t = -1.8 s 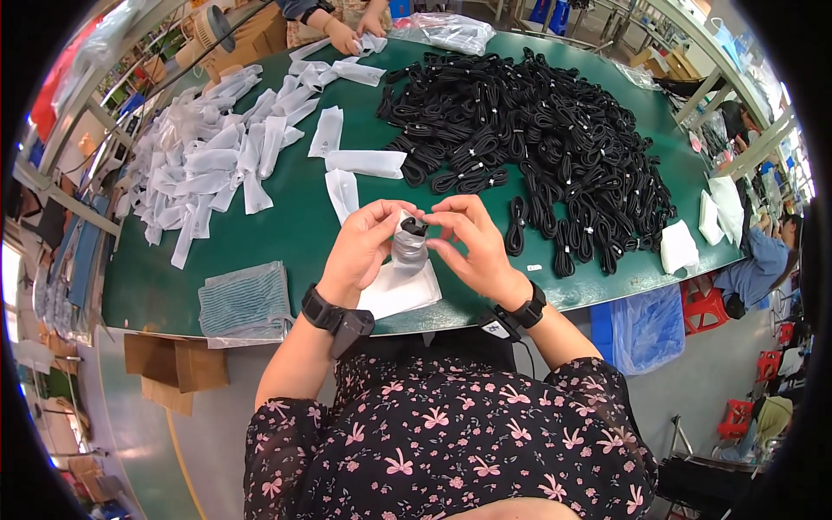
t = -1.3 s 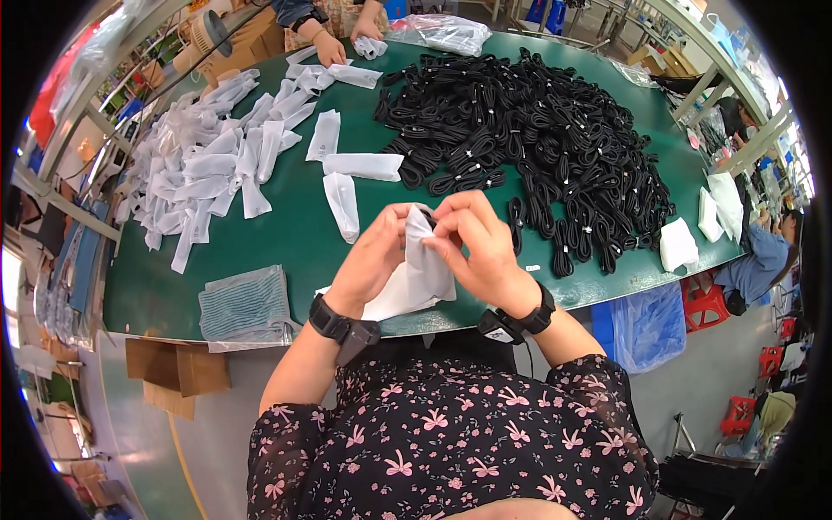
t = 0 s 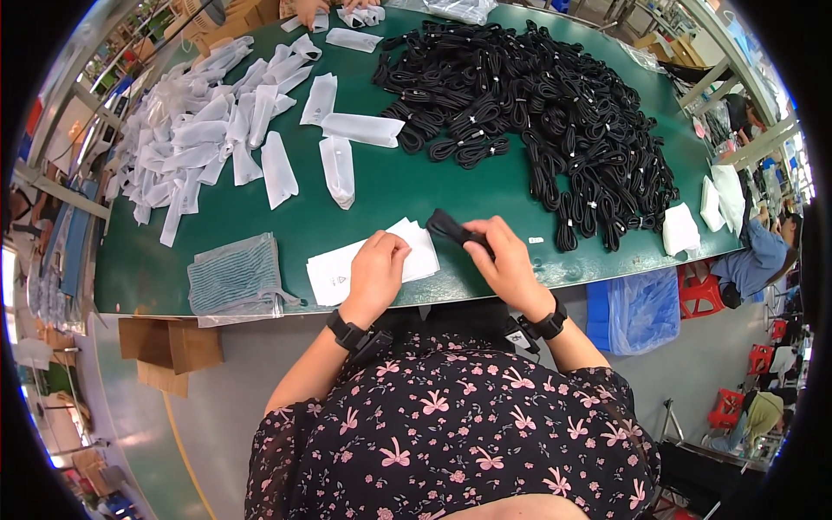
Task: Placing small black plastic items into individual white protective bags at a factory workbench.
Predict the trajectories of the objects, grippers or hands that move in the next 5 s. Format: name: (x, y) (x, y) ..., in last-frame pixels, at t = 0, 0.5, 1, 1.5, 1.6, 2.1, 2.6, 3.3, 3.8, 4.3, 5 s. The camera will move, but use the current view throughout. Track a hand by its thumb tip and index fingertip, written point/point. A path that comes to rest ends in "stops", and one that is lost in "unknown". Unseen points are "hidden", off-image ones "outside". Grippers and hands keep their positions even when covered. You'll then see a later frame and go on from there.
coiled black cable: (458, 233) (441, 267) (447, 237) hidden hidden hidden hidden hidden hidden hidden hidden
white protective bag: (351, 266) (363, 254) (405, 252) (317, 136) (312, 144) (312, 144) (312, 144) (312, 144) (307, 130) (316, 120) (274, 128)
coiled black cable: (566, 225) (566, 225) (566, 225) (564, 211) (566, 213) (498, 229) (444, 257) (419, 210) hidden hidden hidden
white protective bag: hidden hidden hidden hidden hidden (351, 266) (363, 248) (409, 226) (341, 169) (341, 169) (274, 157)
white bag with cable inside: (338, 170) (338, 170) (338, 170) (338, 170) (338, 170) (338, 170) (338, 170) (338, 170) (338, 170) (338, 170) (318, 147)
left hand: (405, 252)/(401, 251) (411, 252)/(413, 251) (409, 235)/(406, 231) (328, 168)/(327, 152) (374, 213)/(372, 196) (406, 252)/(402, 251) (408, 255)/(406, 251) (401, 200)/(401, 204) (330, 129)/(328, 135) (324, 104)/(319, 111) (331, 201)/(340, 162)
right hand: (471, 246)/(471, 224) (448, 265)/(447, 250) (439, 245)/(436, 228) (547, 216)/(559, 207) (556, 227)/(567, 220) (512, 248)/(514, 230) (455, 265)/(447, 246) (435, 234)/(438, 211) (464, 216)/(458, 213) (474, 214)/(470, 213) (421, 156)/(420, 133)

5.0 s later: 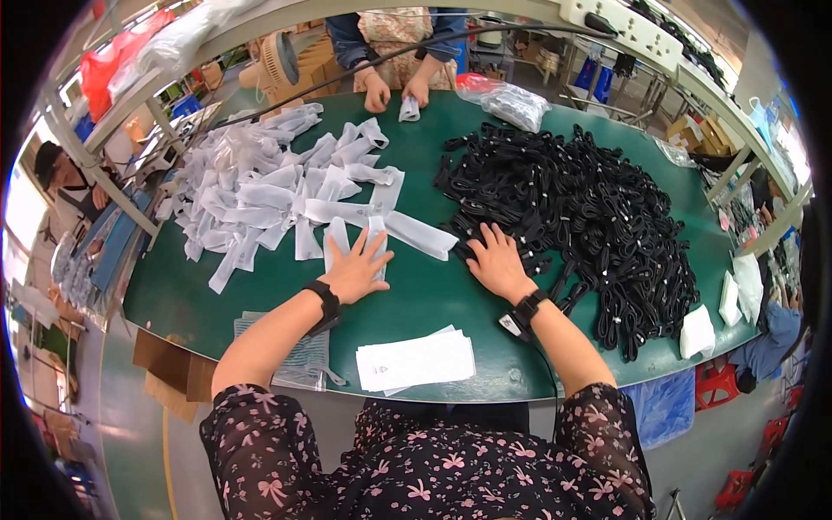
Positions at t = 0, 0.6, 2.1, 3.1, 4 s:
coiled black cable: hidden hidden (496, 341) (477, 361) (465, 305)
white protective bag: hidden hidden (393, 361) (408, 342) (456, 323)
left hand: (380, 292)/(394, 257) (305, 278)/(304, 260) (448, 357)/(444, 351) (449, 351)/(451, 349) (453, 283)/(458, 284)
right hand: (468, 263)/(471, 242) (500, 283)/(501, 266) (500, 353)/(503, 330) (480, 361)/(478, 350) (475, 321)/(476, 301)

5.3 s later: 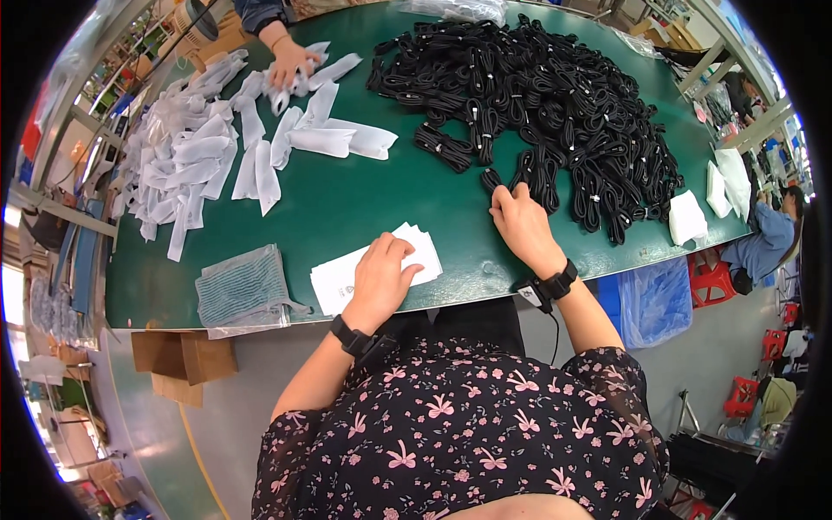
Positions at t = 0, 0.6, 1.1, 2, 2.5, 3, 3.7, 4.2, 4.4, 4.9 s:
coiled black cable: (495, 186) (447, 247) (452, 255) (447, 260) (441, 260) (424, 238) hidden hidden hidden hidden
white protective bag: (354, 274) (359, 272) (357, 262) (363, 246) (358, 225) (410, 260) (327, 159) stops
coiled black cable: (446, 142) (446, 142) (446, 142) (446, 142) (446, 142) (446, 142) (445, 141) (449, 213) (451, 245) (449, 253)
white protective bag: hidden hidden hidden hidden hidden hidden hidden (353, 270) (354, 272) (370, 254)
left hand: (414, 260)/(409, 252) (404, 257)/(402, 253) (406, 265)/(409, 261) (407, 262)/(409, 257) (400, 256)/(404, 252) (403, 239)/(401, 235) (403, 249)/(398, 233) (411, 258)/(405, 254) (405, 253)/(400, 252) (413, 254)/(410, 251)
right hand: (493, 208)/(499, 198) (459, 257)/(455, 238) (458, 256)/(454, 259) (451, 249)/(451, 250) (446, 247)/(444, 259) (432, 245)/(435, 226) (454, 172)/(455, 155) (464, 232)/(473, 215) (467, 259)/(474, 244) (449, 264)/(452, 247)

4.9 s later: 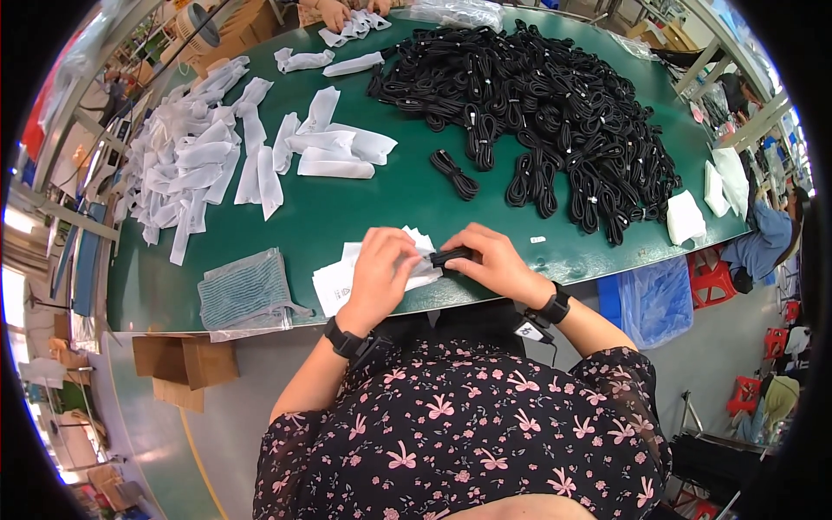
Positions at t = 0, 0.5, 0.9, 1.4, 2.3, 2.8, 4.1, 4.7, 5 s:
white protective bag: (370, 257) (371, 211) (340, 173) (340, 173) (340, 173) (340, 173) (340, 173) (340, 173) hidden
coiled black cable: (454, 174) (454, 174) (450, 183) (447, 248) (442, 250) (435, 251) hidden hidden hidden
white protective bag: hidden hidden (353, 276) (353, 275) (365, 271) (397, 266) (312, 196) stops
coiled black cable: hidden hidden (519, 182) (519, 182) (519, 182) (519, 182) (454, 255) (432, 252) hidden
white protective bag: hidden hidden hidden hidden hidden hidden (356, 277) (407, 265) (347, 185)
left hand: (413, 257)/(410, 254) (355, 192)/(351, 186) (413, 264)/(408, 253) (403, 257)/(400, 256) (400, 256)/(399, 253) (404, 251)/(401, 248) (413, 264)/(408, 262) (413, 249)/(409, 245) (319, 176)/(322, 167)
right hand: (449, 267)/(452, 250) (431, 212)/(435, 189) (466, 199)/(470, 185) (474, 252)/(470, 242) (463, 265)/(445, 252) (444, 262)/(432, 245) (467, 260)/(461, 244) (446, 266)/(436, 244) (506, 193)/(511, 172)

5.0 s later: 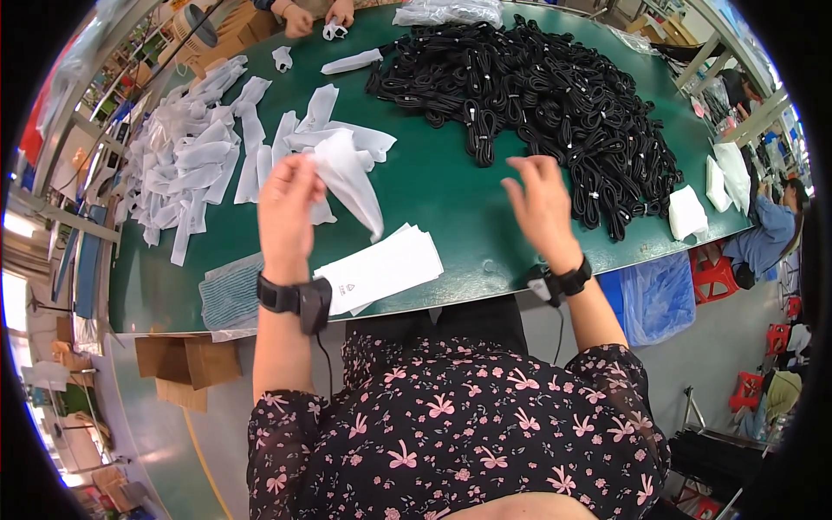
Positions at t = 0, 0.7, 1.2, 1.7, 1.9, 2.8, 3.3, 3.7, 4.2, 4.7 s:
coiled black cable: hidden (521, 171) (449, 248) (440, 252) (437, 245) hidden hidden hidden hidden hidden
white protective bag: hidden (359, 271) (357, 270) (368, 246) (406, 260) (327, 166) stops
coiled black cable: hidden hidden (550, 209) (550, 209) (550, 209) (502, 219) (456, 253) (461, 268) (432, 265) hidden
white protective bag: hidden hidden hidden hidden hidden (357, 272) (358, 271) (368, 261) (413, 269) (357, 186)
left hand: (320, 173)/(323, 163) (417, 257)/(412, 254) (408, 249)/(404, 248) (418, 251)/(417, 248) (405, 236)/(403, 235) (419, 261)/(413, 254) (411, 256)/(409, 254) (414, 270)/(417, 265) (412, 259)/(413, 254) (319, 161)/(325, 151)
right hand: (507, 188)/(512, 167) (516, 193)/(521, 178) (479, 255)/(475, 240) (458, 261)/(447, 249) (445, 261)/(433, 251) (512, 230)/(512, 214) (467, 261)/(461, 241) (461, 256)/(454, 265) (445, 259)/(440, 255) (505, 213)/(514, 185)

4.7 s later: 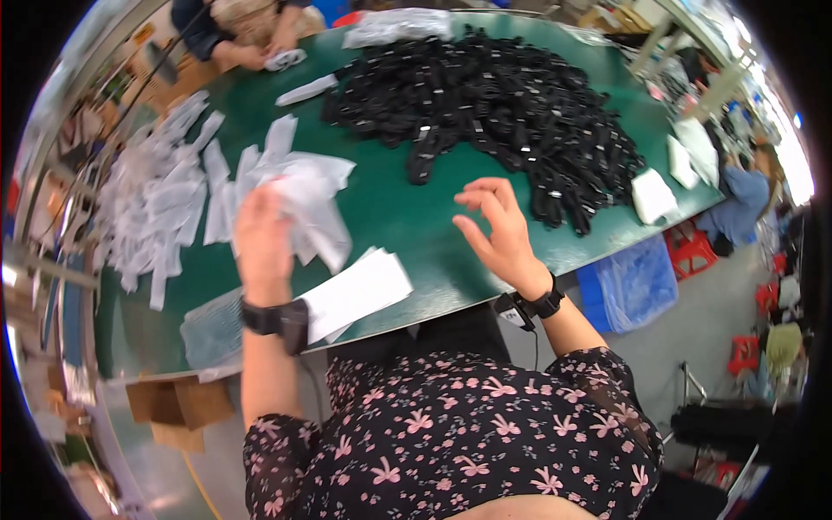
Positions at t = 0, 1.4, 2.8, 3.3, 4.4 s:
white protective bag: (316, 218) (273, 231) stops
coiled black cable: hidden (443, 227) (394, 278) (416, 292) hidden
white protective bag: hidden (330, 301) (324, 295) (342, 291) (301, 220)
left hand: (275, 199)/(280, 187) (383, 285)/(377, 279) (369, 288)/(367, 285) (380, 290)/(379, 286) (383, 280)/(379, 272)
right hand: (463, 225)/(468, 197) (446, 240)/(451, 219) (417, 283)/(397, 268) (417, 293)/(411, 277) (455, 231)/(451, 215)

